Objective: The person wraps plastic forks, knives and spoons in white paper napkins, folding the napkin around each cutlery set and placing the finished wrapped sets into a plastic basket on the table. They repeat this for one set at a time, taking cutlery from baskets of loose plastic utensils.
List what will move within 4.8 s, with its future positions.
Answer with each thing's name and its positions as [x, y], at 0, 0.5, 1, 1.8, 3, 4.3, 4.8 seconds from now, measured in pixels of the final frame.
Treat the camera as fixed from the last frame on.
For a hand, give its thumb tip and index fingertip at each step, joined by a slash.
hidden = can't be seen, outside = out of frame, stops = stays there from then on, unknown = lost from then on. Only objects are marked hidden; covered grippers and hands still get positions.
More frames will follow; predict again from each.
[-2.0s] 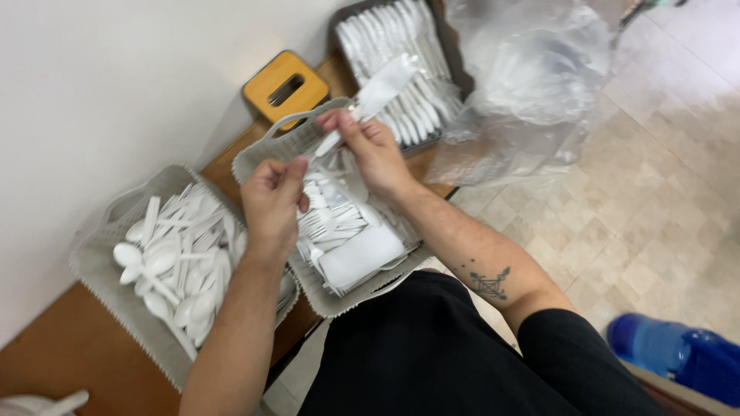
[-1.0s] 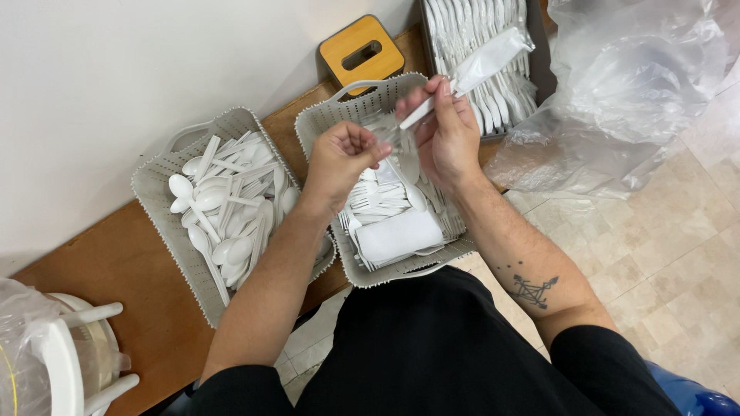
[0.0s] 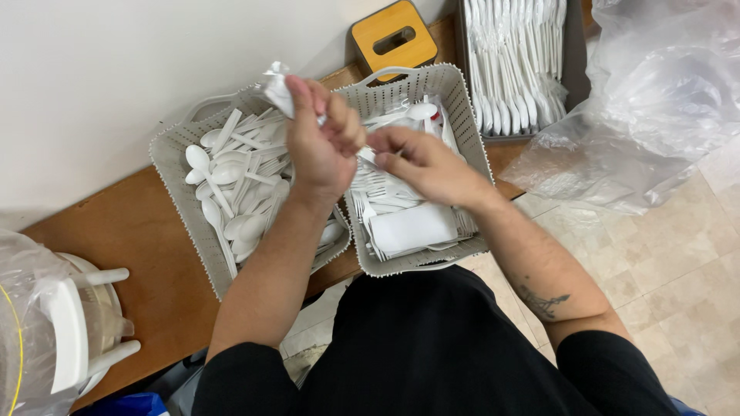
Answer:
cutlery set in clear plastic sleeve: [314, 114] [368, 113] [449, 93] [469, 81] [328, 132] [352, 70] [352, 65]
left hand: [282, 82]/[320, 109] [380, 106]/[385, 133] [423, 133]/[425, 157] [431, 142]/[431, 163] [276, 79]/[316, 111] [381, 116]/[395, 105] [390, 116]/[390, 105]
right hand: [381, 158]/[368, 147] [398, 122]/[376, 97] [474, 56]/[448, 68] [465, 90]/[450, 107] [378, 180]/[384, 196] [410, 128]/[422, 157] [403, 125]/[405, 151]

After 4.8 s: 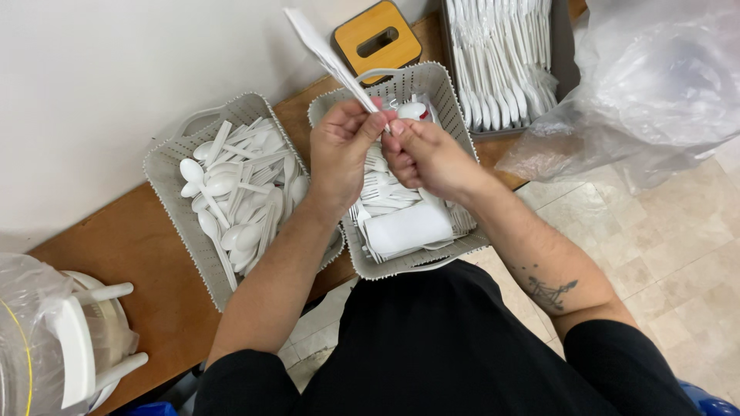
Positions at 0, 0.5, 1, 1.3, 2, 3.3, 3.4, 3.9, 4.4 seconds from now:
cutlery set in clear plastic sleeve: [338, 69] [321, 80] [304, 102] [288, 110] [323, 100] [362, 152] [369, 155] [402, 172] [388, 150]
left hand: [378, 118]/[378, 107] [381, 119]/[372, 117] [364, 112]/[355, 112] [338, 102]/[342, 103] [376, 112]/[376, 114] [362, 143]/[362, 110] [365, 138]/[366, 110] [375, 134]/[382, 133] [380, 122]/[372, 119]
right hand: [392, 125]/[396, 151] [386, 136]/[393, 148] [386, 134]/[383, 131] [389, 132]/[381, 126] [418, 108]/[410, 107] [373, 164]/[370, 154] [379, 156]/[377, 147] [406, 123]/[399, 125] [394, 137]/[394, 122]

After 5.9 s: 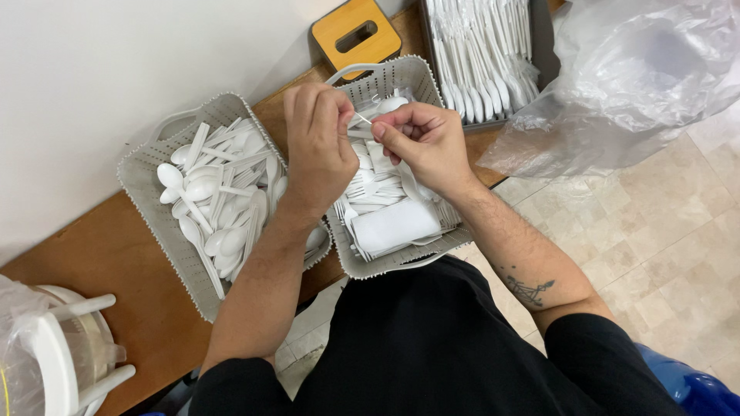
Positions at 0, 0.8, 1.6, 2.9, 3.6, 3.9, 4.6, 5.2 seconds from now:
cutlery set in clear plastic sleeve: [387, 139] [527, 32] hidden hidden hidden hidden hidden hidden
white plastic fork and spoon pair: hidden hidden hidden [381, 143] [392, 130] [394, 128] [386, 110] [386, 112]
left hand: [343, 112]/[346, 111] [369, 119]/[353, 83] [353, 152]/[360, 131] [356, 104]/[355, 80] [370, 118]/[372, 114] [377, 120]/[377, 110] [375, 100]/[366, 98] [377, 104]/[366, 103]
right hand: [379, 130]/[380, 130] [511, 46]/[523, 12] [410, 172]/[396, 163] [383, 173]/[382, 126] [393, 145]/[387, 138] [397, 117]/[388, 95] [388, 126]/[382, 88] [388, 128]/[380, 97]

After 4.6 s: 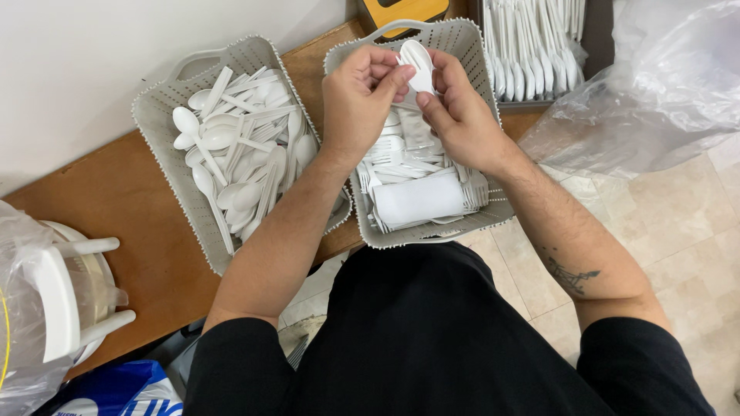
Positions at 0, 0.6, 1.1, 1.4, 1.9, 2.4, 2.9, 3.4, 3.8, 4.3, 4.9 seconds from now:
white plastic fork and spoon pair: [420, 79] [420, 81] [421, 78] [425, 79] [419, 82] [414, 86] [448, 66] [454, 61] [455, 66] [452, 71] [445, 74]
stack of white paper napkins: [419, 199] [419, 199] [419, 199] [419, 199] [419, 199] [419, 199] [419, 199] [428, 175] [423, 105] [414, 120] [409, 166]
left hand: [410, 65]/[401, 63] [413, 70]/[400, 68] [413, 70]/[394, 64] [419, 83]/[420, 43] [412, 84]/[417, 49] [410, 77]/[408, 63] [437, 131]/[416, 107] [423, 181]/[428, 156] [414, 100]/[402, 66] [407, 103]/[399, 86] [401, 154]/[400, 142]
right hand: [420, 97]/[418, 54] [419, 98]/[414, 64] [424, 92]/[417, 66] [424, 94]/[420, 53] [419, 99]/[413, 52] [416, 102]/[414, 52] [450, 69]/[446, 64] [456, 61]/[448, 52] [441, 77]/[443, 71] [430, 92]/[439, 66] [427, 87]/[433, 69]

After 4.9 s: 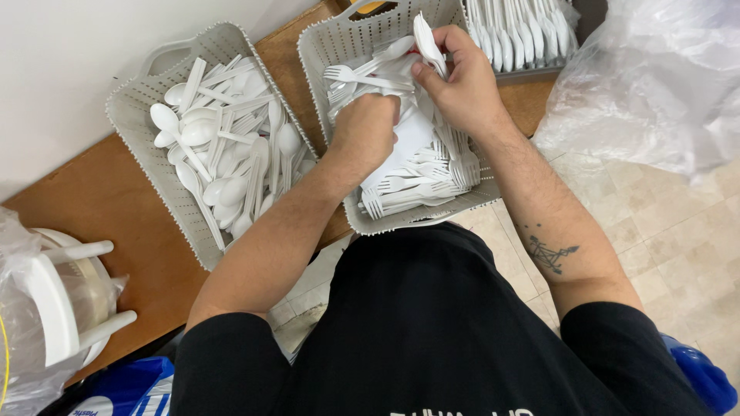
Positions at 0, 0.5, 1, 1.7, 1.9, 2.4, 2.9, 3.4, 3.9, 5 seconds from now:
white plastic fork and spoon pair: [430, 49] [433, 48] [439, 47] [446, 44] [447, 37] [442, 41] [445, 41] [444, 44] [452, 49] [472, 45]
white paper napkin: hidden [399, 121] [395, 73] [401, 70] [410, 85] [404, 71] [401, 59] [410, 78] [368, 54] [417, 33]
left hand: [392, 137]/[390, 124] [397, 111]/[387, 101] [390, 69]/[369, 32] [378, 48]/[394, 45] [392, 60]/[400, 47] [394, 62]/[398, 54] [377, 47]/[393, 47] [366, 39]/[392, 49] [343, 25]/[333, 2] [393, 64]/[398, 45]
right hand: [412, 64]/[417, 44] [414, 58]/[417, 45] [415, 66]/[423, 48] [418, 59]/[430, 55] [421, 56]/[428, 46] [419, 56]/[426, 51] [417, 55]/[430, 55] [417, 58]/[429, 44] [416, 62]/[437, 56] [418, 69]/[451, 55]

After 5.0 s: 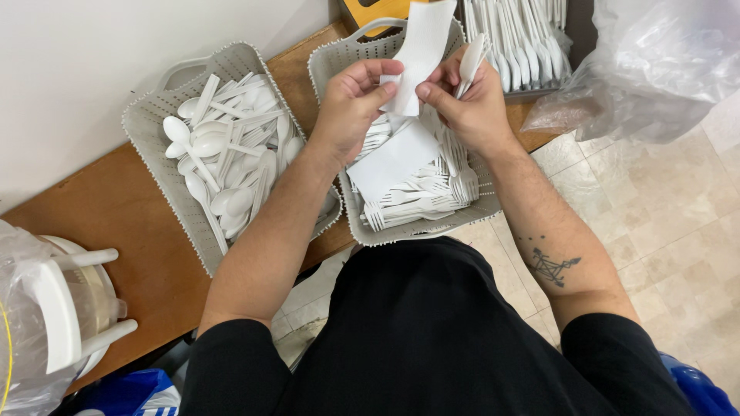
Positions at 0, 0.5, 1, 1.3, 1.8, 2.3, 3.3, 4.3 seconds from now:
white plastic fork and spoon pair: [471, 67] [448, 70] [451, 66] [427, 77] [450, 65] [433, 77] [410, 99] [412, 95]
white paper napkin: [419, 55] [401, 53] [390, 53] [376, 49] [395, 75] [402, 95] [379, 74] [382, 88]
left hand: [396, 83]/[401, 65] [380, 62]/[391, 59] [382, 62]/[384, 63] [392, 73]/[375, 40] [397, 79]/[395, 56] [418, 93]/[415, 78] [380, 60]/[385, 59] [388, 93]/[391, 71]
right hand: [419, 89]/[451, 76] [413, 89]/[427, 78] [431, 79]/[445, 71] [420, 91]/[427, 78] [420, 83]/[422, 73] [414, 93]/[408, 70] [405, 119]/[408, 100] [413, 107]/[411, 86]

